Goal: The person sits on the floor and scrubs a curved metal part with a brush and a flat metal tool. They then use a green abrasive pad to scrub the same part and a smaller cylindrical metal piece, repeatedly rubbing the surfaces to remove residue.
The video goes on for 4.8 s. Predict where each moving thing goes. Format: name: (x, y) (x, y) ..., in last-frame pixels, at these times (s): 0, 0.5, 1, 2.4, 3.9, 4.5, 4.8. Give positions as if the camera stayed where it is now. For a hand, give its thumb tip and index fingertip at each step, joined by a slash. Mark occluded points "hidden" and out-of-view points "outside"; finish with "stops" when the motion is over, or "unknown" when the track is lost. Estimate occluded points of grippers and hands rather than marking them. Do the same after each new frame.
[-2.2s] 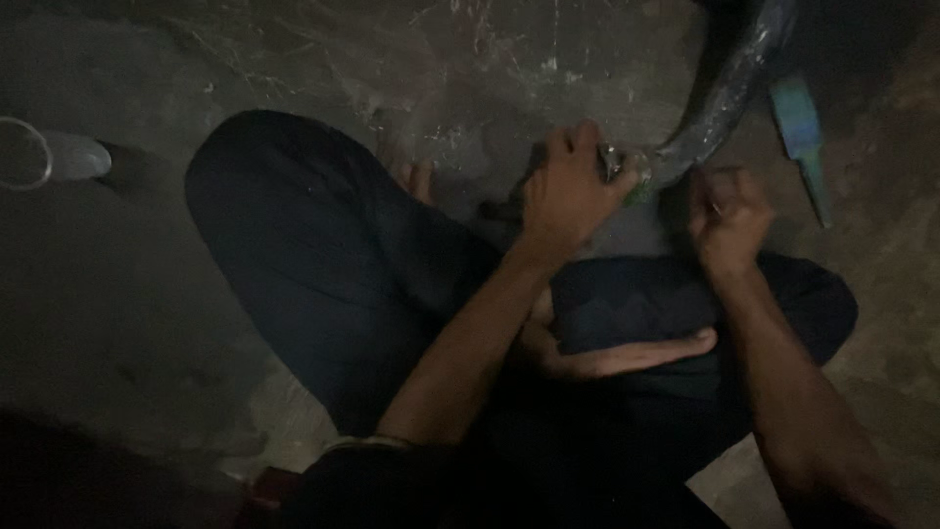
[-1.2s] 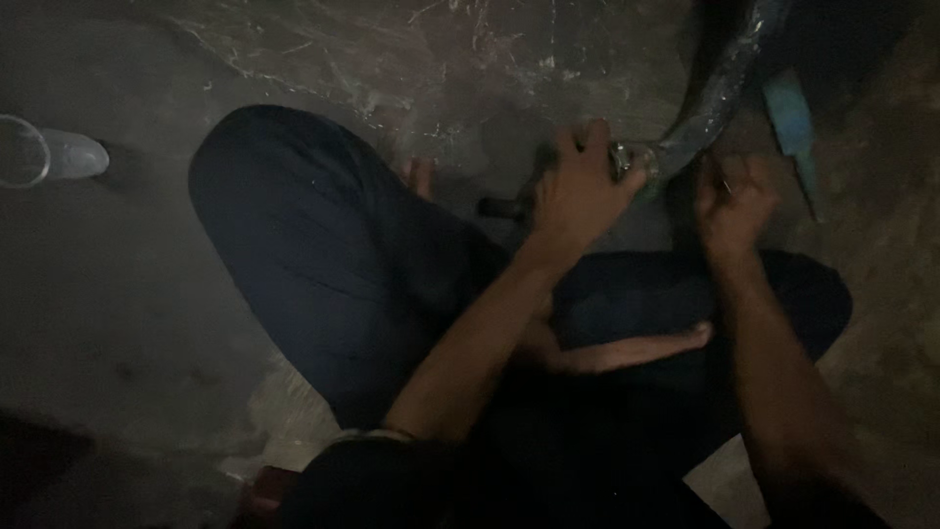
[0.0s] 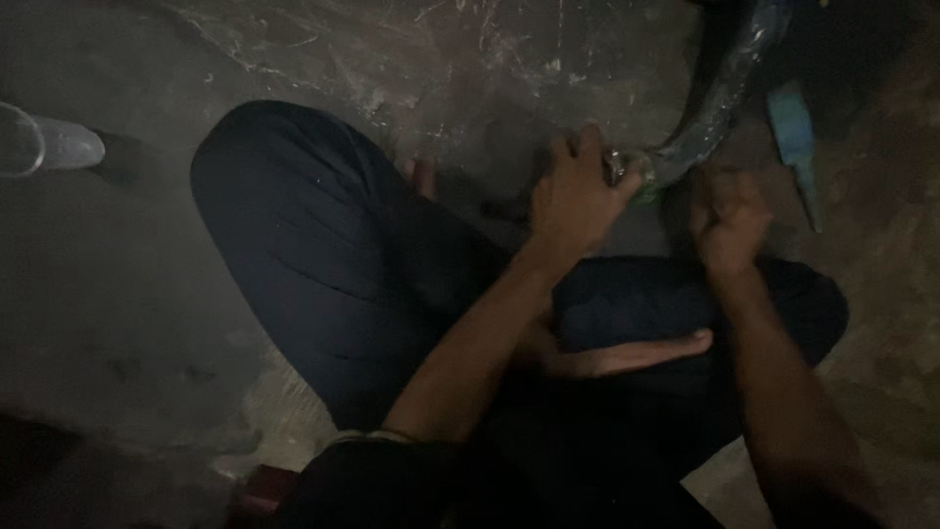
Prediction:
flat metal scraper blade: (714, 210) (712, 211) (709, 217) (736, 166) (727, 175) (716, 194) (689, 208)
left hand: (647, 165)/(589, 125) (642, 166)/(589, 137) (634, 171)/(584, 141) (610, 158)/(571, 145) stops
right hand: (711, 188)/(711, 185) (710, 197)/(708, 187) (708, 203)/(712, 202) (687, 172)/(717, 168) (694, 170)/(722, 167) (673, 179)/(681, 191) (672, 185)/(677, 199)

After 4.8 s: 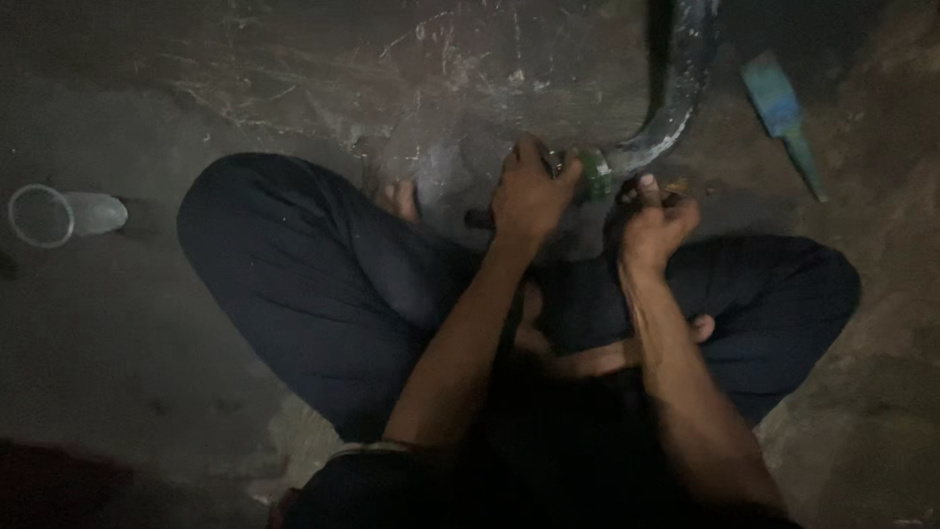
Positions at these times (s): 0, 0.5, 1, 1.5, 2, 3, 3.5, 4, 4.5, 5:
flat metal scraper blade: (664, 194) (649, 202) (664, 199) (662, 197) (657, 200) (647, 205) (649, 205) (663, 205) (653, 206) (628, 209)
right hand: (643, 174)/(652, 187) (632, 171)/(641, 198) (648, 175)/(660, 187) (638, 175)/(651, 174) (635, 182)/(637, 188) (632, 178)/(639, 181) (645, 187)/(659, 180) (637, 181)/(640, 195) (628, 179)/(632, 192) (616, 188)/(619, 194)

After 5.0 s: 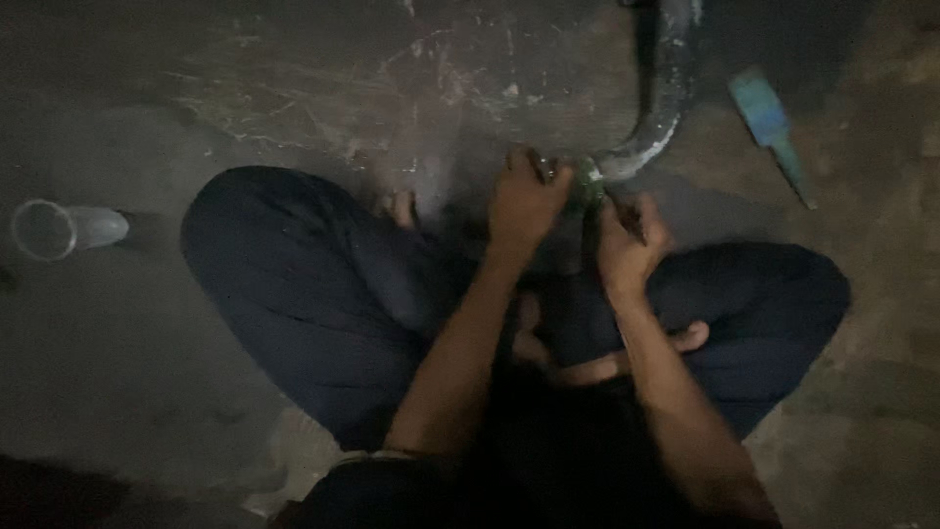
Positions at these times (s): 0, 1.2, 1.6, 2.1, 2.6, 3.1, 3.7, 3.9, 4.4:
flat metal scraper blade: (629, 220) (655, 201) (671, 192) (671, 185) (663, 183) (659, 163) (661, 151) (657, 155) (690, 146)
right hand: (617, 200)/(620, 207) (624, 190)/(628, 197) (633, 189)/(634, 194) (639, 187)/(636, 183) (649, 176)/(626, 184) (629, 166)/(624, 170) (626, 167)/(625, 167) (624, 166)/(629, 171) (659, 148)/(644, 157)

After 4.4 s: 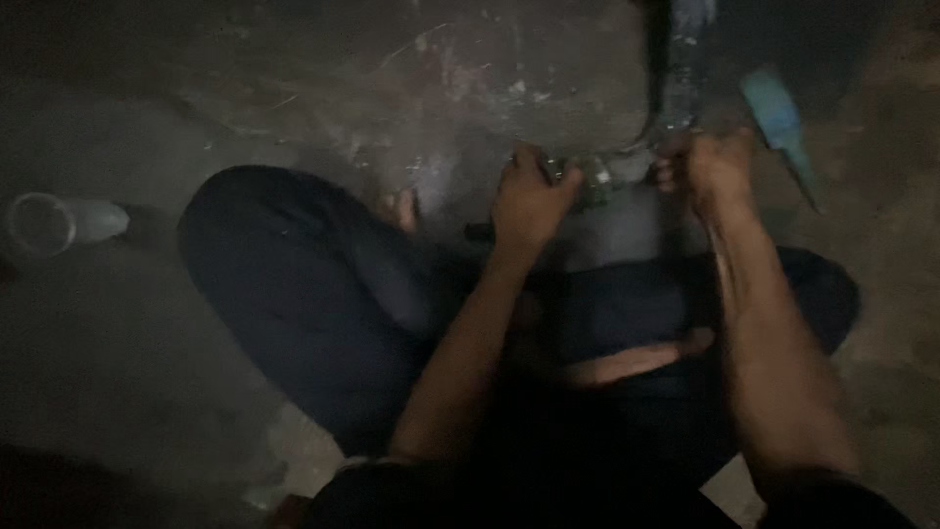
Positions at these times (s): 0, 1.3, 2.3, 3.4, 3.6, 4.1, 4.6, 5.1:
curved metal pipe with green collar: (673, 125) (678, 118) (675, 120) (668, 114) (667, 118) (667, 99) (738, 135) (712, 126)
flat metal scraper blade: (702, 143) (674, 137) (656, 146) (691, 129) (703, 144) (754, 151) (636, 154) (635, 151)
left hand: (577, 176)/(534, 161) (579, 172)/(536, 159) (576, 169)/(531, 160) (575, 173)/(527, 154) (583, 171)/(531, 160) (598, 159)/(559, 108) (587, 217)/(634, 125) (601, 175)/(577, 96)
right hand: (670, 144)/(655, 153) (676, 119)/(665, 138) (660, 139)/(649, 153) (679, 146)/(674, 154) (690, 142)/(702, 125) (726, 150)/(726, 149) (614, 161)/(611, 148) (614, 153)/(607, 149)

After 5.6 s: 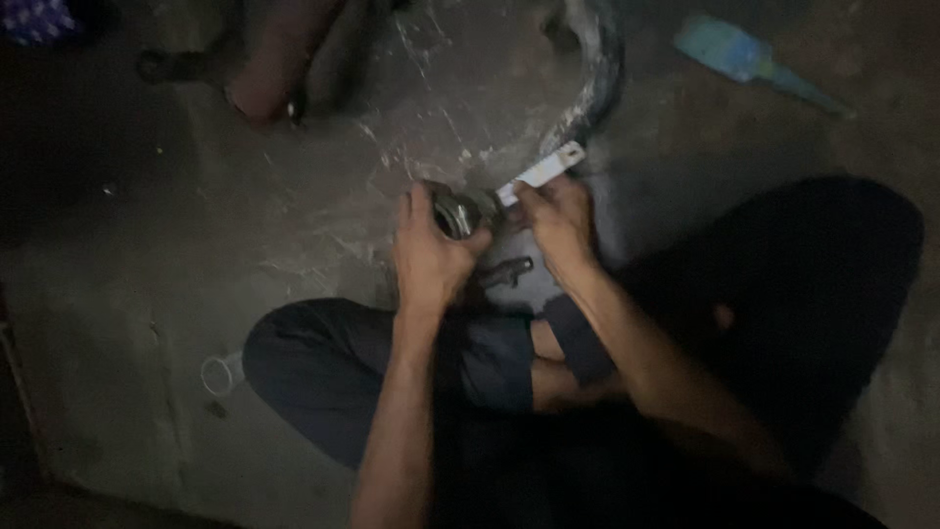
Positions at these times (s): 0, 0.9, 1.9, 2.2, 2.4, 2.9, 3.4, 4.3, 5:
flat metal scraper blade: (540, 173) (538, 165) (525, 169) (525, 167) (524, 165) (518, 162) (513, 154) (508, 150) (509, 162)
left hand: (486, 234)/(434, 187) (492, 260)/(438, 212) (487, 261)/(441, 224) (486, 260)/(438, 228) (485, 260)/(438, 228) (488, 261)/(441, 228) (488, 265)/(440, 231) (491, 267)/(442, 229) (497, 269)/(445, 223)
right hand: (516, 186)/(515, 180) (514, 181)/(517, 187) (503, 186)/(510, 196) (506, 187)/(512, 187) (505, 185)/(509, 187) (500, 182)/(503, 188) (503, 176)/(508, 182) stops

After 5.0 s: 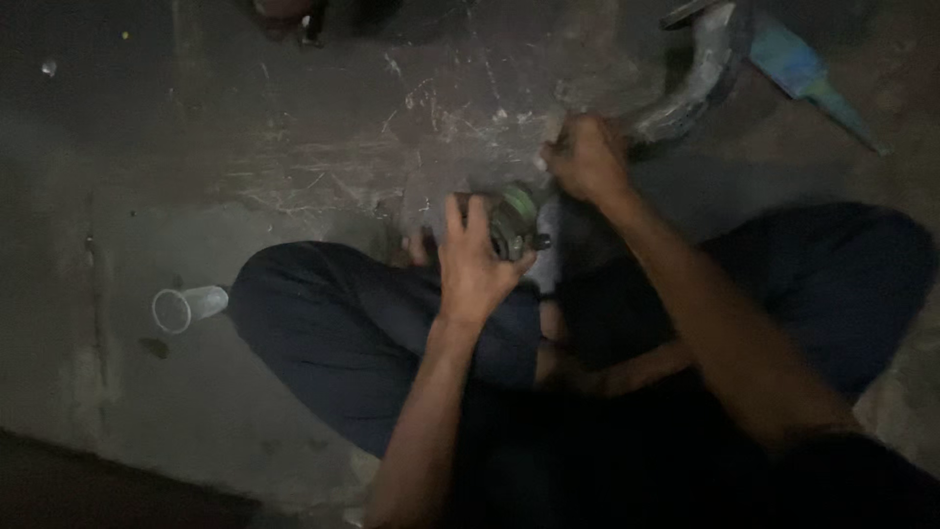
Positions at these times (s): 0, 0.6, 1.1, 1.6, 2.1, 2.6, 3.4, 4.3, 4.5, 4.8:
curved metal pipe with green collar: (634, 132) (631, 129) (607, 127) (598, 117) (594, 116) (583, 124) (588, 120) (580, 116) stops
flat metal scraper blade: (555, 143) (554, 130) (575, 136) (562, 133) (570, 137) (601, 123) (602, 127) (604, 133) (610, 117) (614, 114)
left hand: (535, 256)/(489, 198) (534, 254)/(492, 199) (533, 236)/(472, 184) (524, 231)/(460, 183) (519, 224)/(451, 181) (530, 231)/(471, 189) (533, 225)/(467, 177) (542, 236)/(478, 180) stops
right hand: (542, 151)/(561, 144) (551, 141)/(571, 141) (561, 164)/(564, 160) (546, 161)/(552, 157) (556, 165)/(562, 152) (588, 142)/(591, 145) (584, 149)/(594, 155) (588, 142)/(606, 146) (593, 134)/(609, 130) (596, 132)/(616, 139)

